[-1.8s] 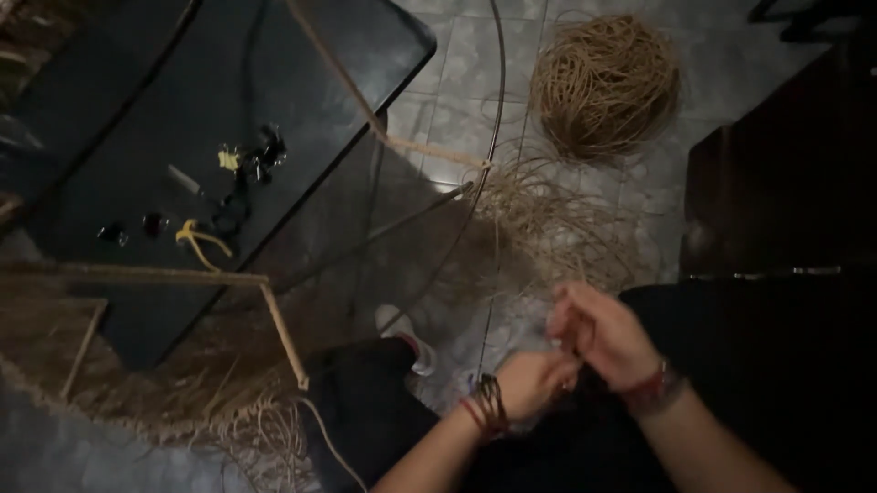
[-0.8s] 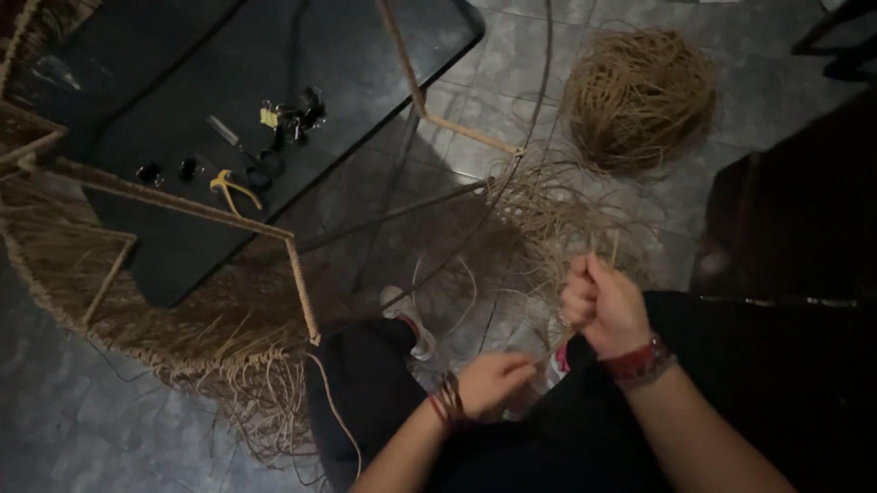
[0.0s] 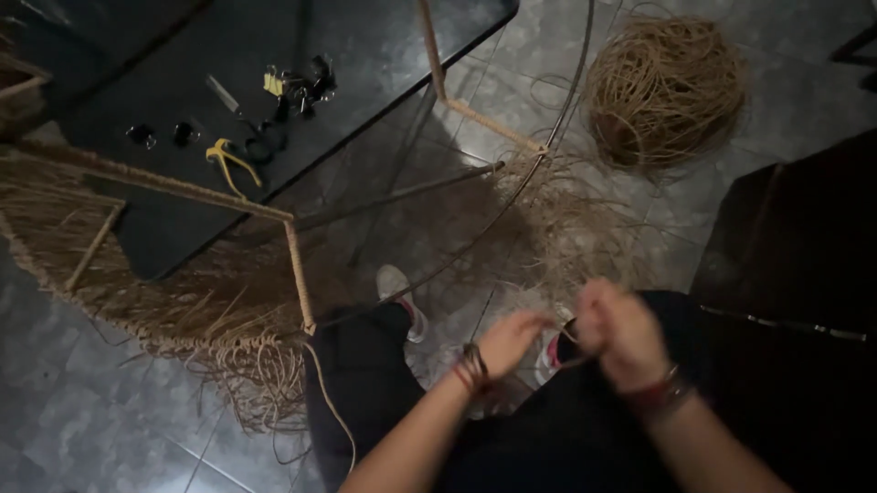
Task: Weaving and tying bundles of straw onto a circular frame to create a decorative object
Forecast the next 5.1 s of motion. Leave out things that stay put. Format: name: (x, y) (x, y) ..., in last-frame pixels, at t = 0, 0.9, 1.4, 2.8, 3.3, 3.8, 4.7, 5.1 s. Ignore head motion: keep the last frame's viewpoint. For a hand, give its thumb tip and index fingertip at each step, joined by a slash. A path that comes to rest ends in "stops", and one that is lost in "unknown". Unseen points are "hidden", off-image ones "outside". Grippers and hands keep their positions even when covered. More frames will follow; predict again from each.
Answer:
tan straw strand: (565, 333) (518, 309) (476, 330) (443, 400) (425, 433) (374, 368) (403, 385) (410, 399)
left hand: (542, 329)/(549, 320) (493, 351)/(512, 317) (470, 378)/(476, 394) (408, 420)/(455, 412) (404, 482)/(393, 457) (313, 439)/(294, 428) (347, 423)/(351, 427) (394, 433)/(385, 399)
right hand: (601, 286)/(586, 305) (518, 342)/(511, 364) (510, 319)/(494, 319) (468, 404)/(453, 405) (446, 421)/(449, 413) (488, 357)/(502, 352) (456, 382)/(470, 375) (431, 401)/(442, 390)

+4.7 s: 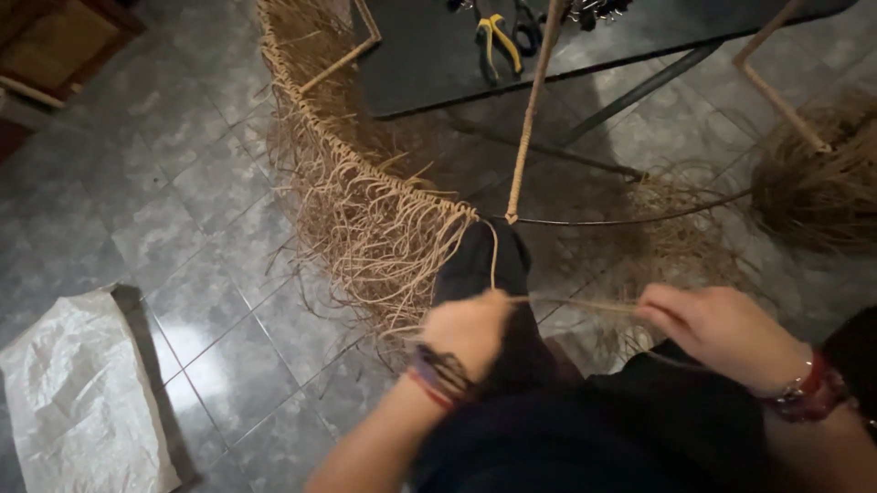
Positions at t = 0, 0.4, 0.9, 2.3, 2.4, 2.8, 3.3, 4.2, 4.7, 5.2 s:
tan straw strand: (575, 303) (589, 316) (535, 288) (499, 222) (496, 220) (493, 231) (511, 261) (501, 225) (503, 253) (500, 270)
left hand: (508, 312)/(501, 320) (577, 334)/(570, 304) (430, 271)/(427, 282) (521, 254)/(513, 237) (526, 254)/(512, 233) (524, 249)/(520, 242) (503, 308)/(501, 304) (507, 220)/(505, 213) (511, 286)/(504, 271) (486, 304)/(500, 311)
right hand: (637, 321)/(647, 323) (603, 328)/(612, 324) (649, 322)/(660, 330) (499, 203)/(505, 203) (504, 203)/(510, 207) (492, 218)/(497, 200) (521, 273)/(497, 266) (540, 244)/(513, 229) (519, 265)/(514, 281) (506, 265)/(507, 264)

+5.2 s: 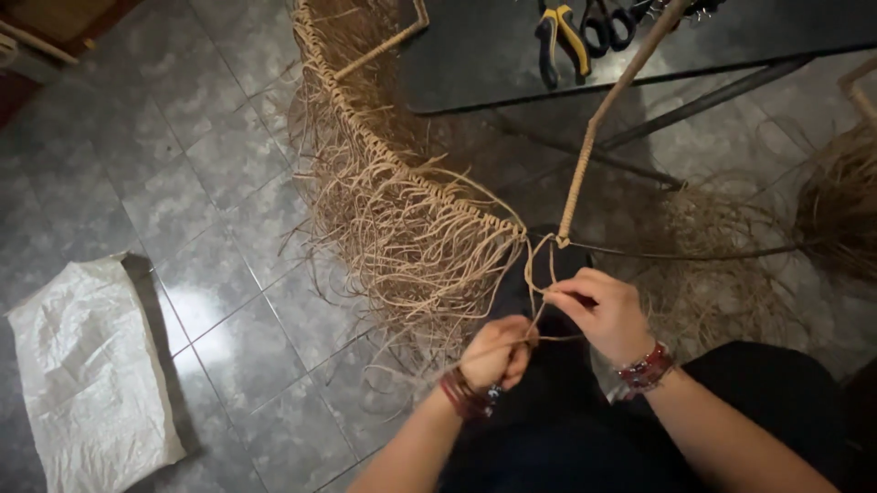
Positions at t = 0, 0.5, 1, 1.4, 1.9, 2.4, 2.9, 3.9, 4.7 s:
tan straw strand: (537, 290) (541, 281) (538, 277) (547, 291) (548, 292) (544, 292) (543, 290) (529, 293) (535, 269)
left hand: (517, 323)/(532, 331) (558, 322)/(553, 324) (531, 289)/(522, 257) (495, 327)/(492, 336) (521, 314)/(514, 323) (527, 312)/(523, 308) (534, 300)/(526, 304) (504, 375)/(498, 345) (507, 257)/(517, 276)

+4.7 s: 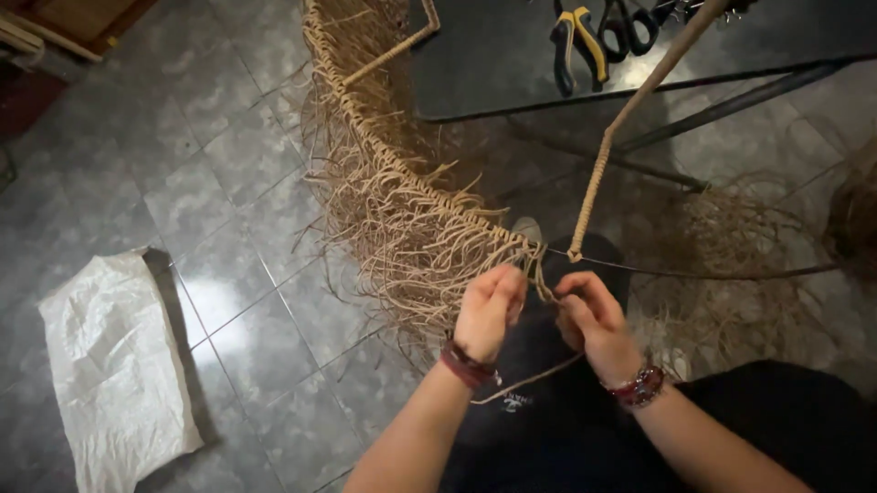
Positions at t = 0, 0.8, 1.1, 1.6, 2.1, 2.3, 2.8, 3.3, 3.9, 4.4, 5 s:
tan straw strand: (543, 288) (550, 274) (552, 271) (553, 272) (540, 274) (520, 267) (514, 272) hidden hidden hidden hidden
left hand: (515, 274)/(524, 294) (509, 195)/(522, 239) (493, 164)/(508, 211) (502, 164)/(520, 208) (527, 306)/(527, 336) (552, 296)/(557, 297) (526, 299)/(521, 288) (698, 314)/(728, 314) (804, 349)/(801, 337) (777, 321)/(769, 324) (759, 343)/(755, 368)
right hand: (567, 299)/(556, 294) (561, 300)/(563, 336) (565, 319)/(570, 357) (560, 340)/(569, 366) (568, 287)/(567, 261) (544, 258)/(554, 243) (535, 256)/(559, 252) (693, 346)/(689, 314) (803, 363)/(793, 351) (694, 368)/(685, 364) (735, 349)/(721, 338)

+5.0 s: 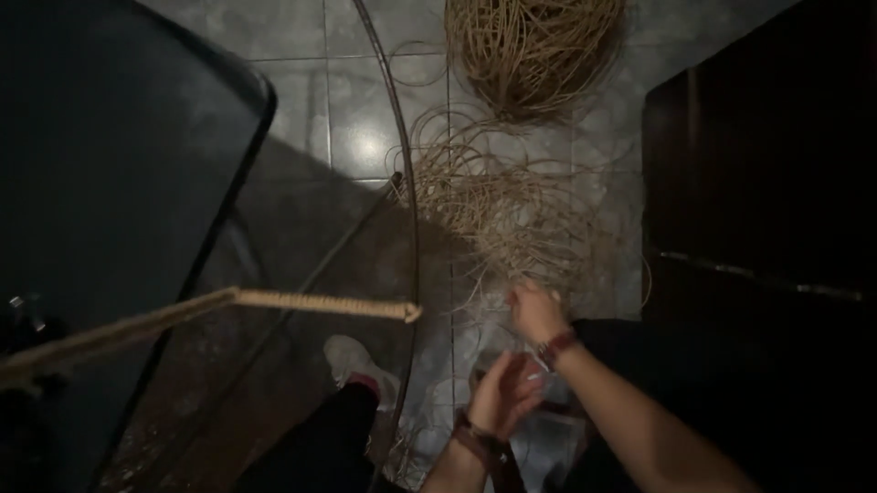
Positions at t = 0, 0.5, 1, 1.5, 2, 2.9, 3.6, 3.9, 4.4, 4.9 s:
tan straw strand: (518, 277) (528, 338) (601, 475) (598, 487) (597, 466) (571, 477) (557, 449) (519, 407) (543, 423) (509, 442)
left hand: (507, 351)/(530, 358) (525, 338)/(543, 348) outside/(570, 476) (577, 488)/(580, 468) (515, 404)/(545, 387) (549, 455)/(566, 471) (552, 430)/(551, 424) outside (499, 337)/(501, 331) (489, 446)/(515, 453)
right hand: (525, 311)/(511, 308) (579, 478)/(574, 465) (578, 366)/(577, 401) (595, 405)/(545, 405) (578, 486)/outside (574, 437)/(536, 435) (558, 428)/(526, 424) (535, 329)/(526, 346) (557, 457)/(569, 484) (543, 440)/(532, 448)

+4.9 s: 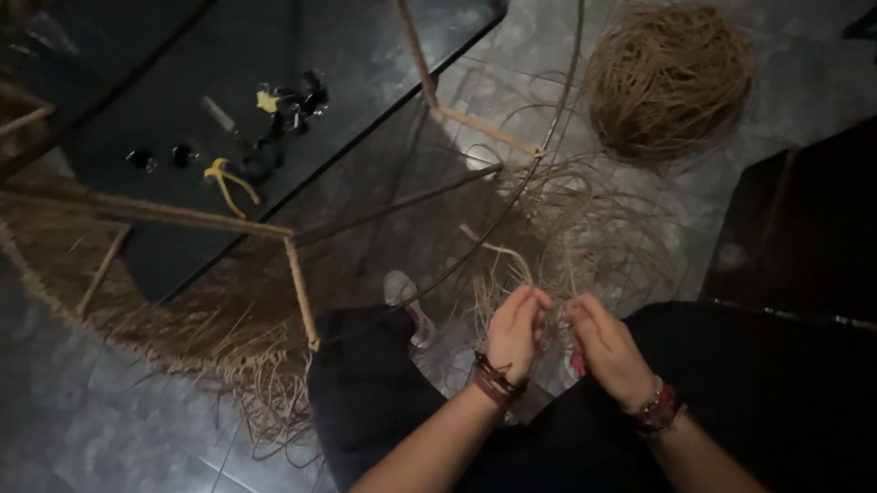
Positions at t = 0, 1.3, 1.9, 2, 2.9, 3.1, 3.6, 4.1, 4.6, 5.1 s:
tan straw strand: (551, 304) (459, 390) (378, 401) (455, 427) (453, 393) (441, 384) (428, 373) (415, 394) (400, 409) (338, 420)
left hand: (536, 299)/(553, 312) (419, 367)/(447, 376) (453, 470)/(436, 413) (441, 444)/(425, 393) (384, 443)/(391, 447) (363, 444)/(343, 434) (346, 431)/(340, 444) (360, 436)/(362, 439) (369, 434)/(365, 440) (285, 464)/(278, 445)
right hand: (579, 307)/(565, 321) (505, 420)/(485, 433) (470, 418)/(464, 415) (467, 417)/(463, 411) (527, 375)/(536, 372) (547, 362)/(552, 359) (527, 343)/(540, 342) (474, 381)/(493, 381) (433, 398)/(443, 393) (406, 380)/(385, 375)

